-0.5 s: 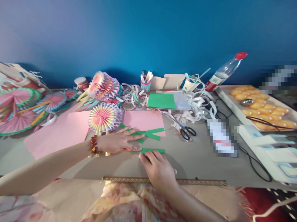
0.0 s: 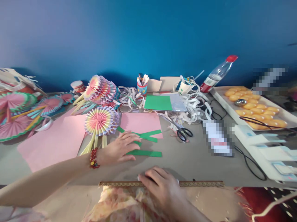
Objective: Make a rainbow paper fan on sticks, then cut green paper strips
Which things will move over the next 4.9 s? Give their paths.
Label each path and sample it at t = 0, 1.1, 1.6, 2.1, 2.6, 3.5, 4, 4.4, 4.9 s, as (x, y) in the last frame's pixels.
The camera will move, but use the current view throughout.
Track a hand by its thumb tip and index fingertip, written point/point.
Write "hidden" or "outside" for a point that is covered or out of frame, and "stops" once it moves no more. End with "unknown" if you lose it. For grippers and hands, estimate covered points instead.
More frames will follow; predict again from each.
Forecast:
white craft knife: (142, 178) (153, 175) (164, 172) (174, 155) (173, 157) (169, 159) (168, 159) (165, 159) (164, 159)
folded green paper strip: (145, 154) (145, 154) (152, 164) (151, 154) (152, 153) (150, 152) (151, 152) (151, 152) (153, 152)
green paper strip: (136, 144) (138, 140) (130, 135) stops
left hand: (136, 158)/(139, 150) (141, 136)/(141, 132) (146, 158)/(144, 159) (147, 157)/(145, 157) (148, 154)/(149, 151) (151, 177)/(161, 153) (150, 178)/(161, 153) (150, 179)/(161, 153) (147, 172)/(158, 147)
right hand: (145, 184)/(140, 178) (164, 179)/(156, 174) (177, 177)/(165, 170) (183, 161)/(175, 155) (182, 163)/(174, 157) (178, 164)/(170, 158) (177, 164)/(168, 159) (174, 164)/(165, 159) (171, 164)/(163, 159)

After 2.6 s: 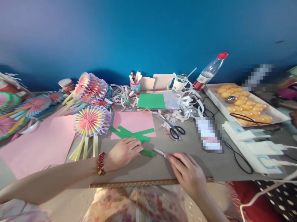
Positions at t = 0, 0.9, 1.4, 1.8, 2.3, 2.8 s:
white craft knife: (165, 155) (161, 157) (160, 158) (157, 158) (156, 158) (154, 157)
left hand: (140, 153)/(141, 151) (143, 177)/(154, 152) (142, 177)/(153, 151) (142, 179)/(153, 152) (138, 172)/(149, 146) (134, 179)/(147, 151)
right hand: (174, 161)/(167, 155) (170, 162)/(162, 156) (168, 162)/(160, 157) (166, 162)/(157, 158) (163, 162)/(155, 158) (161, 162)/(153, 157)

